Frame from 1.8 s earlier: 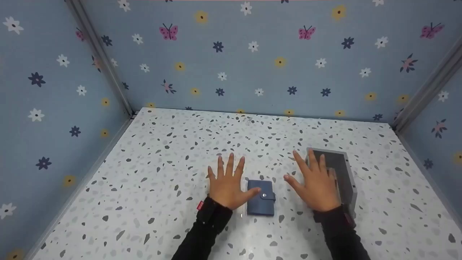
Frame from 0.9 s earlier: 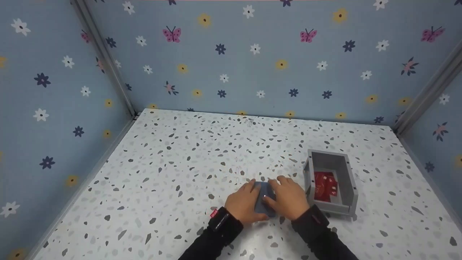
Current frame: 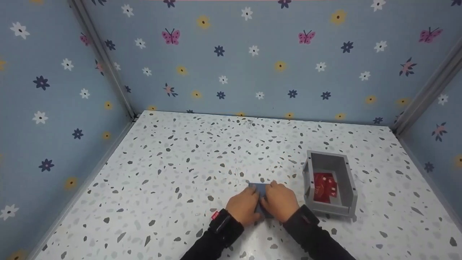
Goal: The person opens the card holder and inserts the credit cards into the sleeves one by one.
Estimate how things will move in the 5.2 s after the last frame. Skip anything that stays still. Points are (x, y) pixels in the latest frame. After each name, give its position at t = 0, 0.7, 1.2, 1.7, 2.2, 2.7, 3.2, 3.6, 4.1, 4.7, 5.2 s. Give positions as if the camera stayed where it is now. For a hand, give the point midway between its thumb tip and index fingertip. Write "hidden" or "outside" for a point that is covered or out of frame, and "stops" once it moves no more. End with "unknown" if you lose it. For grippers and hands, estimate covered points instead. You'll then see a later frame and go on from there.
blue card holder: (261, 199) (261, 200) (263, 200) (263, 201) (262, 200) (261, 198) (261, 202) (251, 200) stops
left hand: (255, 200) (255, 201) (256, 202) (255, 202) (267, 206) (272, 208) (253, 193) (235, 193) stops
right hand: (260, 191) (265, 188) (280, 190) (281, 197) (283, 199) (283, 201) (284, 202) (283, 201) (283, 201) (265, 187) (296, 166)

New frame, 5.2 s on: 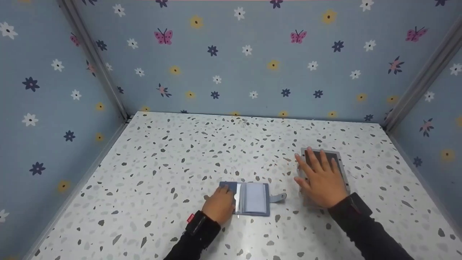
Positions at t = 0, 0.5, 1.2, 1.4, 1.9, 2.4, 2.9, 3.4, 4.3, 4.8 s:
red VIP credit card: hidden hidden hidden hidden hidden (316, 174) (329, 171) (322, 154) (265, 183) (258, 192)
right hand: (291, 163) (309, 164) (310, 182) (309, 183) (309, 177) (314, 172) (325, 161) (321, 144) (266, 176) (259, 186)

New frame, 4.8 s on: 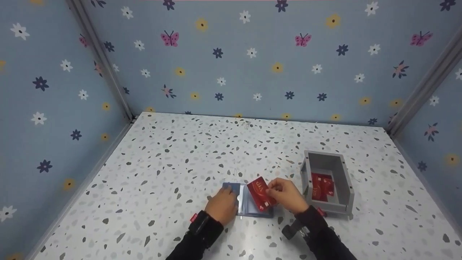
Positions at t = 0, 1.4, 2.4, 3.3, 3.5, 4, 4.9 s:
red VIP credit card: (261, 194) (258, 194) (238, 187) (242, 198) (246, 198) (252, 199) (255, 199)
left hand: (231, 195) (246, 189) (227, 175) (231, 184) (234, 184) (240, 190) (243, 189)
right hand: (262, 188) (260, 191) (258, 189) (257, 198) stops

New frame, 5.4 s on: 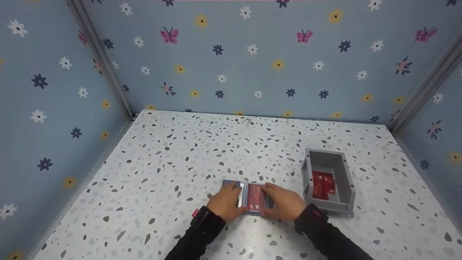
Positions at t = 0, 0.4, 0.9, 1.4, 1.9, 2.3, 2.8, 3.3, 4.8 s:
right hand: (256, 196) (256, 195) (270, 173) (309, 156) (308, 170) (312, 183) (309, 182) (314, 177) (319, 151)

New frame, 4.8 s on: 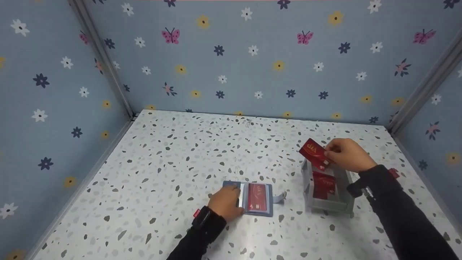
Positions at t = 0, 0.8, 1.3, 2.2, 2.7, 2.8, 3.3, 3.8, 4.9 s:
red VIP credit card: (257, 197) (257, 197) (257, 197) (257, 197) (263, 201) (263, 201) (258, 192) hidden (234, 196)
red VIP credit card: (315, 154) (270, 177) (271, 184) (271, 188) (272, 188) (272, 188) (274, 185) (271, 187) (256, 196)
left hand: (237, 197) (237, 197) (237, 197) (242, 193) (258, 195) (259, 196) (258, 192) (241, 184) (223, 184)
right hand: (319, 151) (274, 175) (275, 183) (274, 188) (275, 188) (276, 187) (278, 184) (274, 188) (258, 192)

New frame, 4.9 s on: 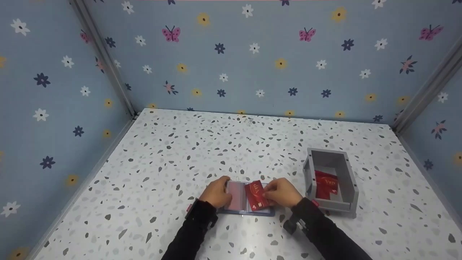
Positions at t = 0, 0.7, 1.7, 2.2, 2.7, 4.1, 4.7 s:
red VIP credit card: (257, 196) (250, 195) (239, 196) (237, 196) (237, 197) (243, 199) (243, 199)
left hand: (224, 184) (223, 182) (224, 182) (226, 182) (228, 185) (238, 195) (239, 196)
right hand: (258, 192) (249, 191) (242, 191) (241, 193) (241, 193) (276, 159) (311, 153)

